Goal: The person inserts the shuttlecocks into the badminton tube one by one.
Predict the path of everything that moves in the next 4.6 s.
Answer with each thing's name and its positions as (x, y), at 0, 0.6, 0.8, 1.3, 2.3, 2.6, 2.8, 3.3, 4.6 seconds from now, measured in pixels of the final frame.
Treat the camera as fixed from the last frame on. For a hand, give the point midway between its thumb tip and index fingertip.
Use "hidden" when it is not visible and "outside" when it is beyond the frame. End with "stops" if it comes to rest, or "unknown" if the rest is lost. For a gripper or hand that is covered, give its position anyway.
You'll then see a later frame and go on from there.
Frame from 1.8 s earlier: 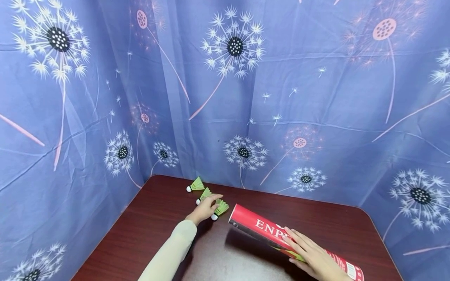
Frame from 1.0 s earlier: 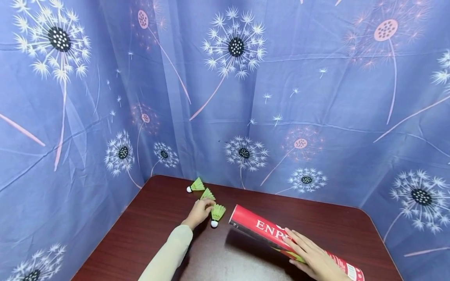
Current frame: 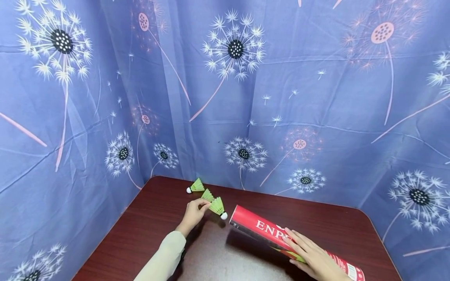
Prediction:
green shuttlecock: (219, 208) (223, 204) (225, 206) (229, 209) (232, 208) (234, 207) (234, 207) hidden hidden
left hand: (213, 205) (216, 203) (218, 206) (225, 212) (229, 213) (232, 214) (232, 214) (234, 215) (211, 195)

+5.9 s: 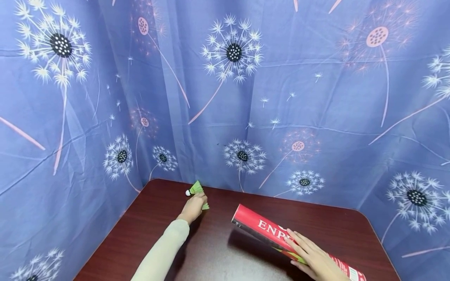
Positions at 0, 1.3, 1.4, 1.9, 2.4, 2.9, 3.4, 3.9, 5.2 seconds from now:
green shuttlecock: (204, 204) (206, 201) (207, 200) (215, 202) (224, 203) (231, 207) (232, 209) (231, 213) hidden
left hand: (204, 205) (202, 198) (203, 198) (209, 198) (216, 201) (226, 207) (229, 212) (231, 214) (232, 217)

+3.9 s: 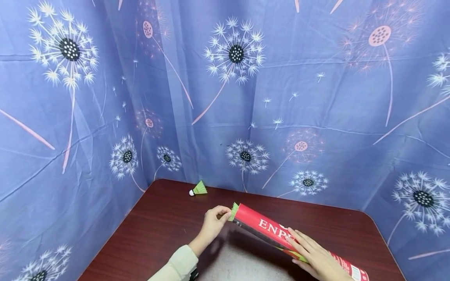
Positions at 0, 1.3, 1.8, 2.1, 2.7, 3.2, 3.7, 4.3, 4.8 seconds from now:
left hand: (233, 213) (235, 217) (233, 214) (223, 204) (204, 188) (204, 190) (207, 193) (206, 192) (203, 195)

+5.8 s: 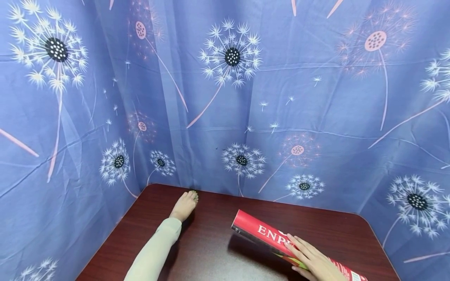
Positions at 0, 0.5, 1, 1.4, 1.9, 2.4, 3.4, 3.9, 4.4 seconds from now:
green shuttlecock: (193, 194) (198, 196) (197, 201) (199, 204) (211, 205) (225, 213) (229, 219) stops
left hand: (196, 203) (199, 202) (192, 203) (193, 204) (203, 207) (216, 214) (226, 221) (229, 224) (231, 226)

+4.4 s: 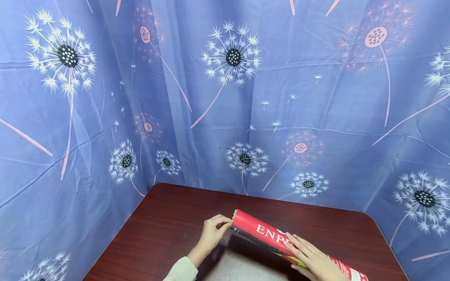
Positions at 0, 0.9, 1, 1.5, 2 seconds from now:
red badminton tube: (298, 249) (296, 247) (296, 247) (299, 245) (305, 239)
left hand: (234, 223) (231, 224) (231, 223) (227, 222) (220, 227)
right hand: (289, 256) (287, 255) (287, 255) (290, 251) (293, 238)

